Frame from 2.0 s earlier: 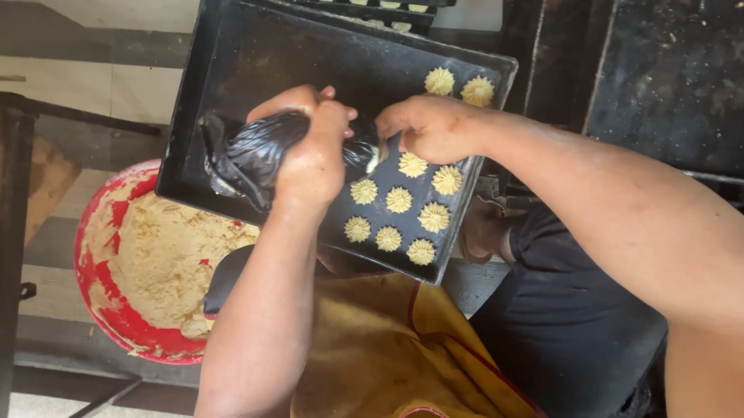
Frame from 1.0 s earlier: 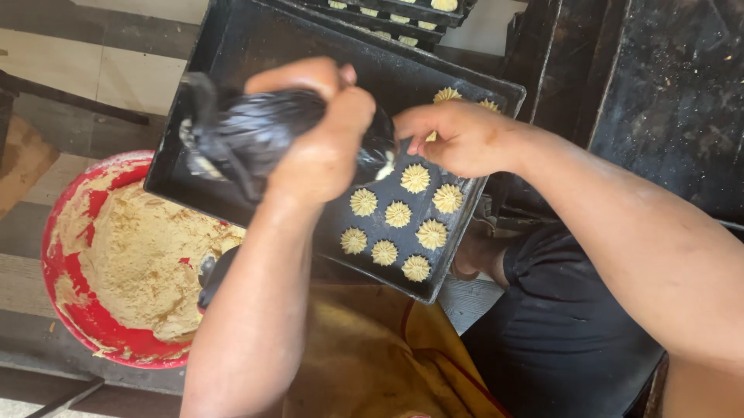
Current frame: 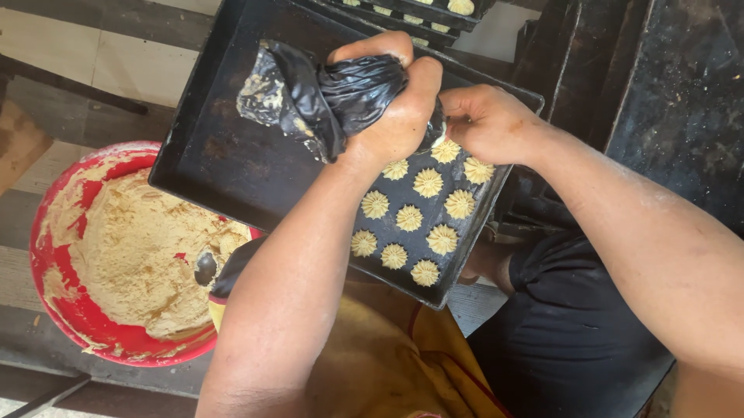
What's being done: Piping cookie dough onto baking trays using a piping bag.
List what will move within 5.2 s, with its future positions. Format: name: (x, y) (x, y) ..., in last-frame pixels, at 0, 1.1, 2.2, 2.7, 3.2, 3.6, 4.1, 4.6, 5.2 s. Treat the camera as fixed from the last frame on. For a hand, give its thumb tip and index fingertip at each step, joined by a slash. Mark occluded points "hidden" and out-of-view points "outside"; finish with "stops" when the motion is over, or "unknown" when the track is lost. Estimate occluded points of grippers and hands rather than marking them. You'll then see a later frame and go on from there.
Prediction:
black piping bag: (355, 91) (353, 73) (355, 71) (307, 35) (287, 40) (302, 57) (313, 64) (303, 188) (339, 174)
black baking tray: (346, 145) (346, 145) (346, 145) (369, 151) (379, 149) (390, 149) (386, 132) (425, 100) (425, 100)
left hand: (425, 59)/(406, 89) (424, 29)/(418, 63) (418, 50)/(413, 53) outside/(338, 12) outside/(321, 16) (356, 6)/(343, 38) (374, 30)/(353, 57) (364, 163)/(340, 188) (369, 189)/(406, 89)
right hand: (450, 131)/(438, 128) (456, 117)/(440, 97) (452, 125)/(442, 106) (420, 156)/(437, 86) (488, 137)/(474, 98) (500, 90)/(469, 52) (502, 136)/(502, 129) (488, 103)/(489, 90) (425, 202)/(411, 198)

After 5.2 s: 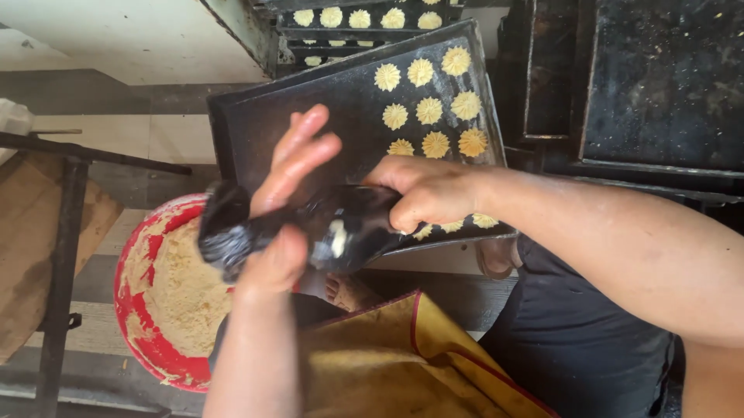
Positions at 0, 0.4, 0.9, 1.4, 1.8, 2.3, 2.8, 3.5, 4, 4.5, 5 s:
black piping bag: (302, 230) (292, 247) (306, 259) (311, 260) (319, 260) (279, 272) (278, 278) (230, 295) (249, 297) (277, 282) (277, 291)
left hand: (298, 258)/(332, 147) (292, 206)/(338, 233) (353, 233)/(353, 257) (359, 238)/(351, 265) (370, 238)/(338, 260) (330, 253)/(308, 272) (324, 252)/(300, 273) (283, 269)/(262, 291) (299, 272)/(279, 297) (311, 268)/(283, 287) (309, 269)/(289, 286)
right hand: (408, 229)/(395, 227) (392, 232)/(379, 228) (399, 228)/(384, 228) (406, 224)/(371, 224) (409, 219)/(377, 224) (380, 225)/(347, 226) (376, 230)/(347, 229) (412, 253)/(397, 233) (440, 216)/(434, 221) (372, 241)/(360, 244) (363, 247)/(349, 245)

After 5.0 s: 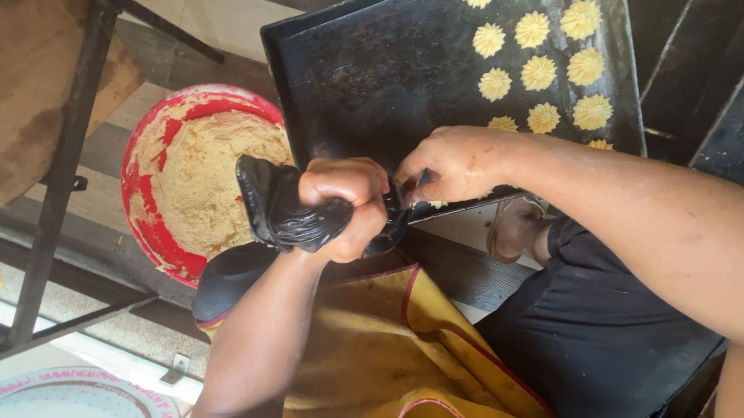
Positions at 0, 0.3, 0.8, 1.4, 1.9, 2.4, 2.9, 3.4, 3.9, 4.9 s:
black piping bag: (323, 217) (311, 228) (293, 224) (302, 219) (265, 228) (276, 230) (263, 217) (347, 96) (397, 112) (410, 121)
left hand: (375, 204)/(349, 214) (365, 215)/(331, 230) (342, 216)/(312, 231) (354, 200)/(336, 212) (315, 210)/(288, 230) (329, 203)/(309, 219) (308, 182)/(291, 213) (403, 40)/outside (439, 63)/(440, 111) (481, 109)/(469, 132)
right hand: (414, 200)/(397, 195) (410, 200)/(404, 195) (406, 207)/(381, 198) (404, 206)/(375, 196) (395, 194)/(355, 198) (405, 189)/(354, 195) (372, 213)/(332, 154) (439, 124)/(435, 53) (479, 151)/(458, 139) (484, 140)/(452, 126)

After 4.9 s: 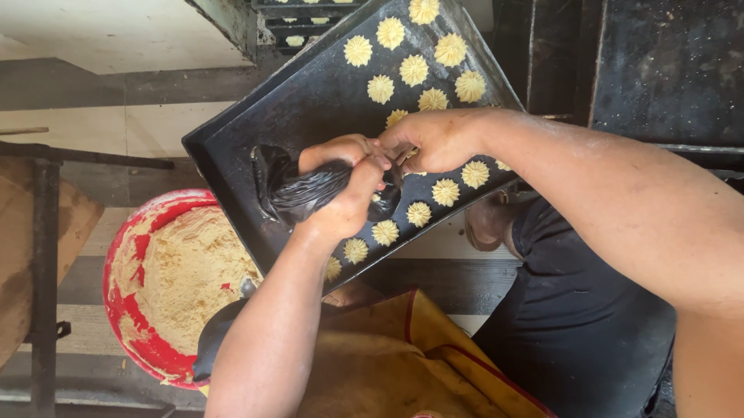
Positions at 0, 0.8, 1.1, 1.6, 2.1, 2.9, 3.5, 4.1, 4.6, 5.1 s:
black piping bag: (325, 186) (297, 195) (296, 198) (287, 203) (265, 222) (263, 223) (229, 239) (239, 240) (202, 262) (206, 256)
left hand: (378, 160)/(374, 184) (342, 173)/(338, 199) (346, 179)/(338, 201) (327, 178)/(325, 202) (306, 204)/(298, 227) (306, 196)/(299, 218) (266, 208)/(265, 233) (280, 206)/(272, 228) (231, 232)/(230, 255) (237, 223)/(238, 245)
right hand: (406, 173)/(374, 168) (383, 189)/(368, 184) (383, 190)/(364, 183) (380, 191)/(360, 185) (373, 194)/(343, 196) (371, 196)/(333, 200) (357, 212)/(310, 215) (357, 214)/(311, 216) (350, 222)/(295, 223) (348, 223)/(290, 221)

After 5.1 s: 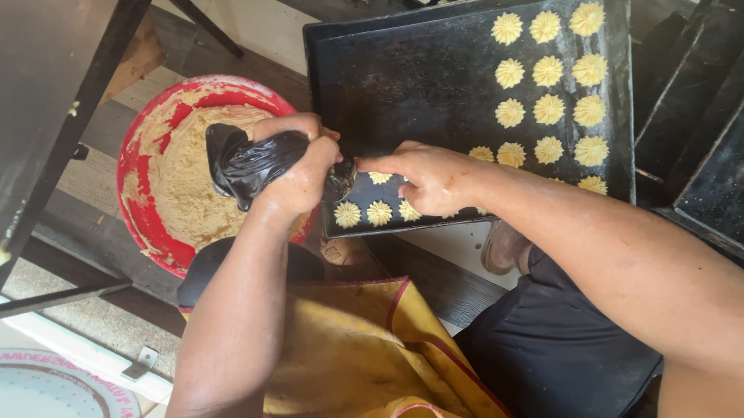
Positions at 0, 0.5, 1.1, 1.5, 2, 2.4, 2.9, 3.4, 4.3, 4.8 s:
black piping bag: (277, 160) (268, 155) (225, 153) (233, 150) (245, 152) (258, 145) (251, 134) (270, 131) (384, 124) (396, 128)
black baking tray: (471, 116) (471, 116) (471, 116) (471, 116) (443, 139) (435, 146) (428, 138) (423, 146) (510, 169) (510, 169)
left hand: (328, 143)/(320, 163) (323, 140)/(316, 158) (260, 114)/(251, 133) (261, 109)/(253, 125) (263, 111)/(258, 133) (222, 73)/(262, 121) (194, 56)/(243, 107) (232, 58)/(288, 104) (396, 72)/(445, 81) (452, 94)/(429, 141)
right hand: (408, 193)/(356, 166) (416, 186)/(362, 162) (420, 190)/(371, 178) (398, 226)/(379, 211) (412, 268)/(415, 263) (419, 259)/(400, 264) (553, 106)/(557, 71) (542, 78)/(535, 54) (434, 160)/(418, 82) (462, 160)/(446, 153)

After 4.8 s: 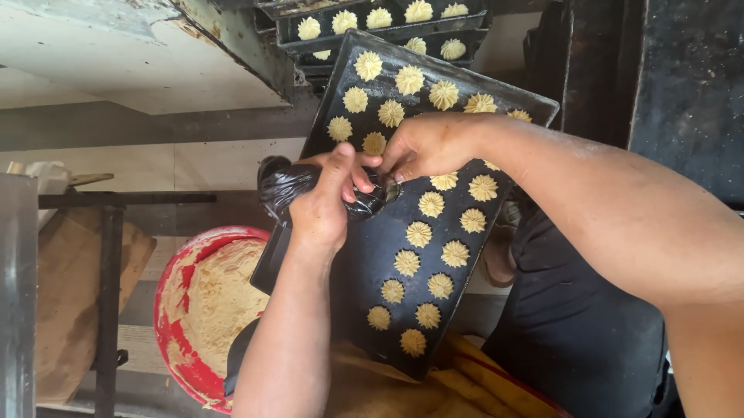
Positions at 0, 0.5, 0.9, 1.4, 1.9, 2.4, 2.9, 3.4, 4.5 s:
black piping bag: (316, 189) (320, 192) (324, 193) (312, 211) (320, 216) (307, 225) (299, 242) (304, 248) (292, 271)
left hand: (338, 144)/(344, 190) (356, 167)/(363, 182) (360, 160)/(369, 173) (346, 198)/(345, 221) (360, 201)/(350, 224) (340, 207)/(340, 227) (336, 244)/(329, 260) (349, 236)/(331, 255) (329, 272)/(309, 286)
right hand: (398, 181)/(383, 180) (398, 174)/(383, 178) (403, 166)/(384, 177) (399, 191)/(376, 195) (404, 190)/(380, 202) (403, 188)/(373, 198) (393, 209)/(368, 224) (393, 207)/(367, 225) (387, 228)/(360, 245)

